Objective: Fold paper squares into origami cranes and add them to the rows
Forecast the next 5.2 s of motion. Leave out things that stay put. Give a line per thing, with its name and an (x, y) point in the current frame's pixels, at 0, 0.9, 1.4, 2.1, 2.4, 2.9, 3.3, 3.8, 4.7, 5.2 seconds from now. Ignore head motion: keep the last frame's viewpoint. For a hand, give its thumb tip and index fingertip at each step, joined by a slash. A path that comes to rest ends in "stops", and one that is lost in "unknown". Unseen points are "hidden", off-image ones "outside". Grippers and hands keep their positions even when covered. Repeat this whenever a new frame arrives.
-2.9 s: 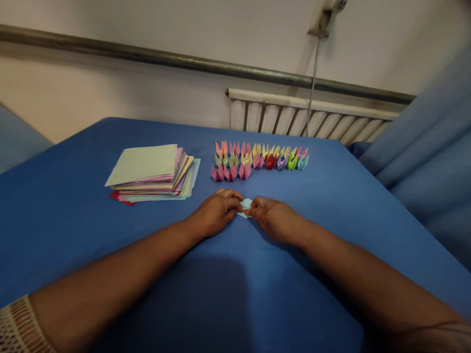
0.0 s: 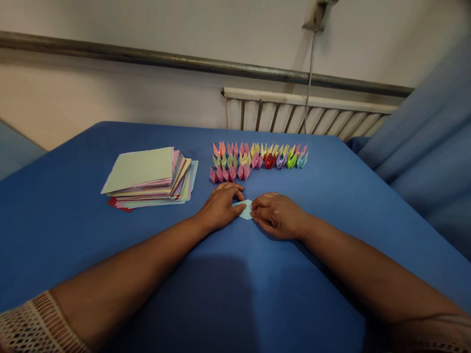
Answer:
left hand: (244, 205)/(244, 202) (244, 206)/(246, 205) (239, 206)/(246, 207) (245, 215)/(250, 214) (246, 215)/(252, 214) (246, 214)/(250, 214) (246, 215)/(249, 213) (246, 205)/(245, 207) (239, 210)/(246, 210) (244, 207)/(243, 205)
right hand: (257, 221)/(252, 221) (257, 219)/(254, 220) (257, 220)/(253, 218) (258, 217)/(254, 218) (263, 202)/(260, 201) (253, 217)/(252, 213) (255, 214)/(255, 213) (256, 205)/(255, 208) (257, 206)/(258, 209) (251, 204)/(253, 198)

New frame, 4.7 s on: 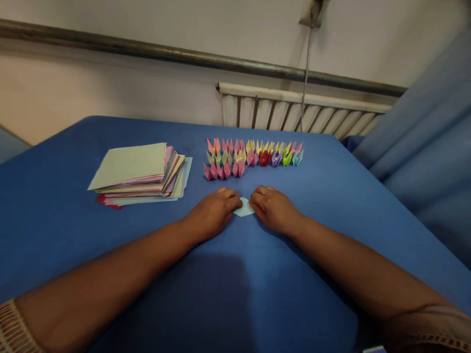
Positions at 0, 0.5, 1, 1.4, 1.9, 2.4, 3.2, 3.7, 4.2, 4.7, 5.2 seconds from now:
light blue origami paper: (244, 207) (243, 207) (241, 208) (241, 209) (235, 194) (236, 199) (237, 199) (234, 199) stops
left hand: (233, 208)/(240, 208) (238, 205)/(237, 202) (236, 206)/(239, 198) (238, 207)/(241, 197) (227, 197)/(230, 197) (232, 202)/(232, 203) (234, 202)/(231, 202) (233, 202)/(231, 203) (230, 205)/(230, 202) (231, 200)/(232, 191) (231, 199)/(231, 193)
right hand: (251, 204)/(252, 207) (245, 202)/(247, 196) (242, 206)/(245, 199) (243, 206)/(242, 199) (241, 199)/(239, 199) (242, 201)/(242, 203) (245, 200)/(246, 202) (240, 201)/(240, 201) (239, 202)/(239, 204) (238, 202)/(237, 201) (238, 201)/(236, 201)

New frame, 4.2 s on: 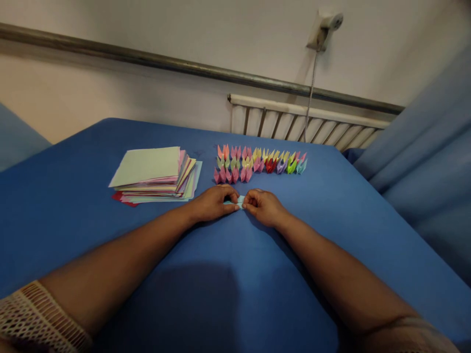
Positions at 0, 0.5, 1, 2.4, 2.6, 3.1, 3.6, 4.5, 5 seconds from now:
left hand: (238, 208)/(238, 205) (238, 203)/(239, 194) (238, 202)/(238, 197) (239, 206)/(240, 207) (239, 205)/(239, 206) (240, 205)/(240, 206) (240, 202)/(242, 203) stops

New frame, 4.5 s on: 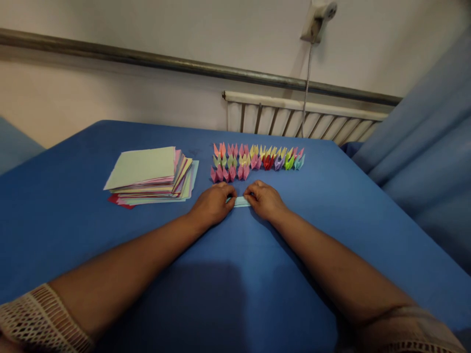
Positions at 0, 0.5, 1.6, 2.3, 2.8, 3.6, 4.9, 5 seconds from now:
light blue origami paper: (241, 202) (241, 203) (242, 192) stops
left hand: (234, 199)/(237, 200) (239, 201)/(240, 199) (242, 193)/(239, 197) (241, 189)/(238, 193) (242, 191)/(237, 195) (244, 194)/(236, 197) (241, 193)/(236, 188) (240, 193)/(235, 190)
right hand: (246, 197)/(245, 197) (243, 201)/(247, 197) (242, 192)/(244, 195) (245, 187)/(245, 193) (245, 186)/(246, 194) (241, 191)/(248, 198) stops

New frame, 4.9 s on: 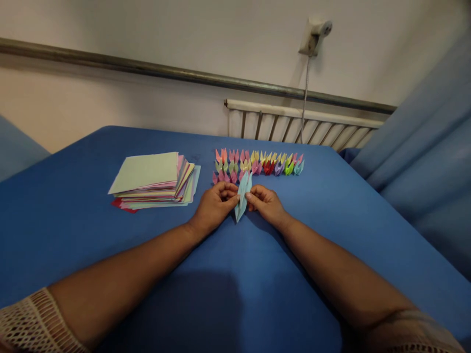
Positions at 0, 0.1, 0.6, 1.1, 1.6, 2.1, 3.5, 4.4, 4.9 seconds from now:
light blue origami paper: (243, 197) (242, 196) (243, 194) (242, 194) (240, 195) (240, 195) (242, 199) (244, 205) (243, 208)
left hand: (243, 198)/(238, 193) (241, 197)/(237, 194) (244, 197)/(236, 193) (243, 195)/(237, 197) (243, 195)/(235, 193) (245, 196)/(239, 197) (246, 199)/(239, 201) (251, 203)/(248, 203) (252, 201)/(248, 209)
right hand: (246, 195)/(248, 200) (245, 196)/(248, 201) (244, 196)/(250, 201) (244, 195)/(250, 197) (242, 198)/(247, 194) (244, 198)/(246, 201) (246, 197)/(249, 201) (250, 193)/(249, 191) (252, 195)/(251, 194)

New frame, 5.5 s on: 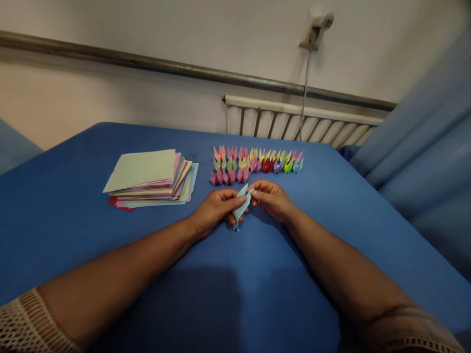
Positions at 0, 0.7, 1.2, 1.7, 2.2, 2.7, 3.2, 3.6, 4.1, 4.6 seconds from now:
light blue origami paper: (242, 205) (240, 205) (240, 206) (240, 206) (242, 206) (243, 208) (243, 206) (234, 195) stops
left hand: (249, 200)/(246, 206) (249, 200)/(245, 207) (250, 203)/(244, 207) (250, 203)/(245, 208) (250, 203)/(246, 209) (249, 201)/(245, 210) (250, 203)/(244, 209) (242, 198)/(238, 203) stops
right hand: (251, 193)/(249, 193) (248, 194)/(249, 195) (247, 195)/(249, 195) (247, 195)/(249, 195) (249, 195)/(250, 193) (251, 197)/(252, 194) (253, 195)/(252, 193) (242, 191)/(246, 193) stops

